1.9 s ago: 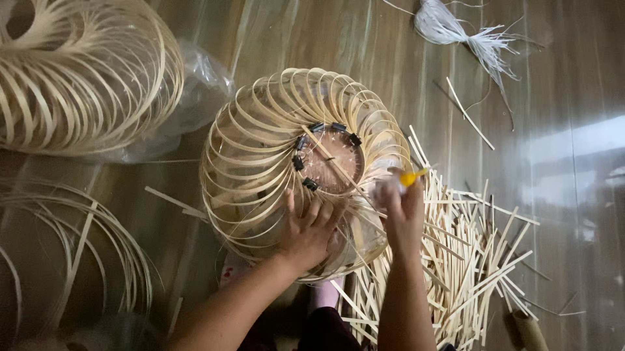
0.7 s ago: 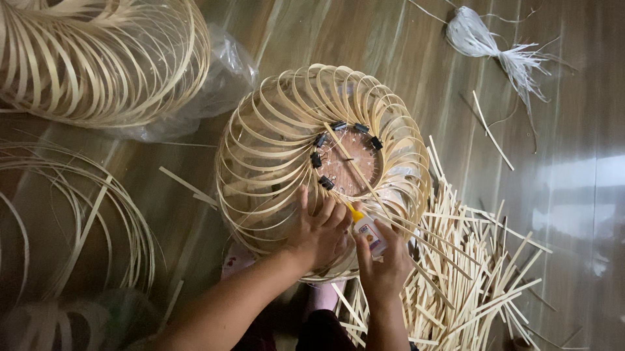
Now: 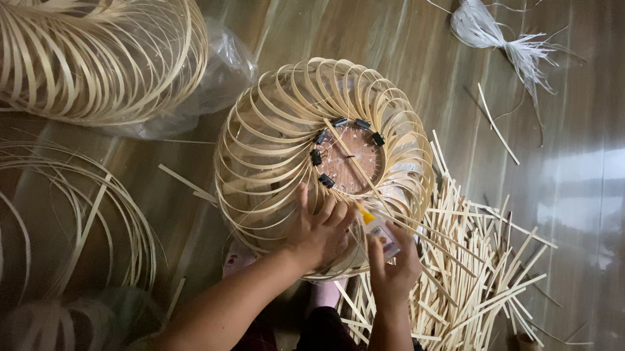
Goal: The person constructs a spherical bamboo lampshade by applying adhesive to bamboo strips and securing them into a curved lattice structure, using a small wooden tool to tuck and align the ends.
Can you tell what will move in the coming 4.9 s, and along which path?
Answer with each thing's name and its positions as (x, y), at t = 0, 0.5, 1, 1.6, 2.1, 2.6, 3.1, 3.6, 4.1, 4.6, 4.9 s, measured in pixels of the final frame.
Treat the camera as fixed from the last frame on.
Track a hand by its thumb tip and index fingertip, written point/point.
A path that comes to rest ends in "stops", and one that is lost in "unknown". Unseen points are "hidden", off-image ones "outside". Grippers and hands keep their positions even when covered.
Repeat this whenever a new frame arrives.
white glue bottle with yellow nozzle: (378, 232) (379, 231) (413, 215) (362, 140) (364, 136) stops
black binder clip: (378, 139) (378, 139) (378, 139) (380, 140) (381, 141) (366, 179) (349, 192) (367, 191) stops
left hand: (347, 232)/(354, 203) (347, 232)/(355, 201) (349, 233)/(358, 199) (349, 238)/(359, 202) (350, 234)/(359, 202) (350, 233)/(359, 199) (346, 233)/(358, 201) (345, 231)/(358, 205) (340, 231)/(359, 206) (331, 223)/(353, 197) (323, 242)/(341, 215)
right hand: (373, 234)/(388, 224) (374, 233)/(390, 223) (405, 225)/(413, 210) (349, 149)/(372, 133) (376, 144)/(386, 139) (380, 176)/(379, 166) (353, 192)/(350, 179) (397, 249)/(404, 232) (366, 310)/(361, 301) (335, 287)/(335, 274) (338, 281)/(332, 273)

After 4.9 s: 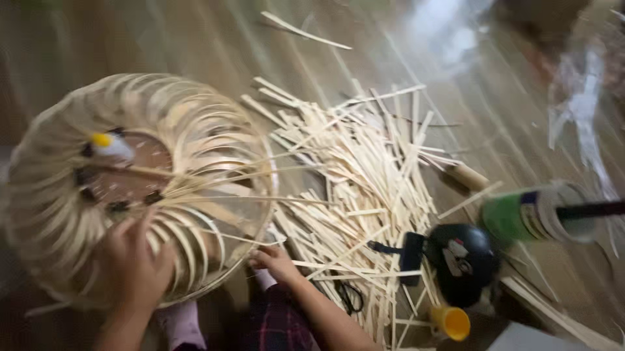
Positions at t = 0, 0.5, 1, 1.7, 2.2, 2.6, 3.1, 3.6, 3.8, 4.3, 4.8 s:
wooden-handled knife tool: hidden hidden hidden (256, 260) (243, 261) (239, 264) (227, 233) (174, 278) (171, 271) (136, 291) (121, 285)
thin bamboo strip: (244, 199) (244, 199) (244, 199) (244, 199) (244, 199) (244, 199) (244, 199) (244, 199) (244, 199) (244, 199) (233, 165)
left hand: (167, 245)/(152, 212) (111, 286)/(94, 263) (140, 305)/(133, 269) (121, 293)/(116, 264) (127, 291)/(114, 267) (132, 290)/(120, 265) (147, 279)/(138, 254) (203, 273)/(197, 243) (185, 255)/(191, 239) (165, 265)/(175, 253) (135, 257)/(142, 242)
right hand: (256, 250)/(250, 247) (301, 258)/(305, 247) (292, 248)/(301, 242) (240, 270)/(236, 256) (225, 271)/(219, 259) (219, 274)/(214, 262) (203, 256)/(202, 244) (200, 263)/(195, 262) (219, 255)/(214, 247) (276, 189)/(279, 173) (290, 192)/(293, 179)

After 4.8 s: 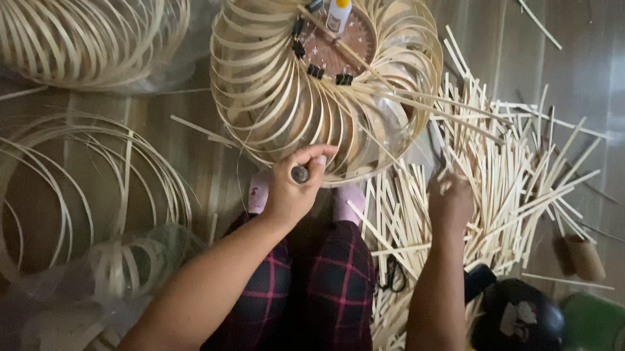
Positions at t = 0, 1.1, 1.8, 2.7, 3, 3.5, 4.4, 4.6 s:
wooden-handled knife tool: (300, 174) (290, 161) (325, 176) (328, 187) (382, 196) (401, 224) (383, 208) (380, 206)
thin bamboo strip: (400, 127) (405, 128) (394, 138) (401, 139) (405, 142) hidden hidden hidden
left hand: (321, 158)/(331, 150) (310, 142)/(316, 132) (350, 168)/(360, 164) (362, 185)/(367, 170) (371, 198)/(375, 157) (331, 167)/(337, 149) stops
right hand: (431, 182)/(443, 172) (340, 185)/(347, 185) (340, 186)/(344, 183) (336, 195)/(340, 186) (361, 197)/(359, 186) (385, 221)/(388, 209) (365, 207)/(368, 192) (361, 205)/(365, 191)

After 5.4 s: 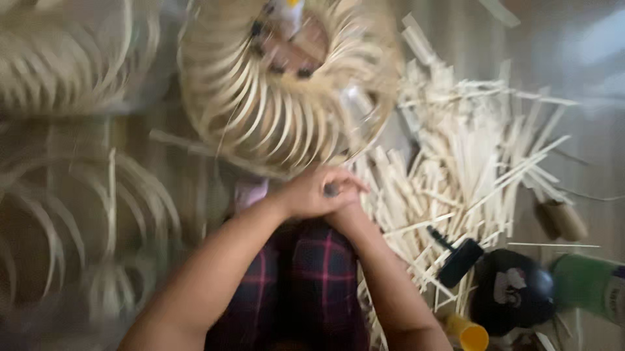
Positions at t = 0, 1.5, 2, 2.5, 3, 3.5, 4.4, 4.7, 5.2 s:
wooden-handled knife tool: (332, 189) (331, 177) (342, 197) (384, 174) (409, 176) (392, 186) (367, 179) (360, 177) (372, 192)
thin bamboo strip: hidden (379, 110) (383, 118) (389, 124) hidden hidden hidden hidden hidden
left hand: (356, 199)/(366, 191) (349, 163)/(359, 153) (368, 189)/(377, 185) (351, 181)/(353, 145) (337, 173)/(343, 154) (335, 171)/(342, 155) (331, 170)/(340, 155) (333, 170)/(342, 155) (331, 172)/(338, 160)
right hand: (319, 200)/(319, 190) (339, 167)/(342, 163) (339, 181)/(348, 167) (360, 174)/(355, 170) (375, 170)/(374, 168) (362, 179)/(366, 173) (343, 176)/(351, 169) (336, 177)/(343, 171) (342, 187)/(347, 182)

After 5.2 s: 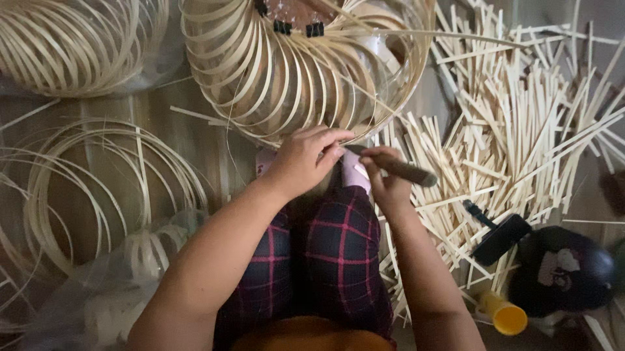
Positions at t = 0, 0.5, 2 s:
wooden-handled knife tool: (395, 167) (394, 164) (328, 169)
left hand: (342, 148)/(351, 133) (338, 146)/(347, 131) (358, 159)/(368, 151)
right hand: (361, 162)/(366, 155) (360, 158)/(364, 153) (472, 65)/(504, 31)

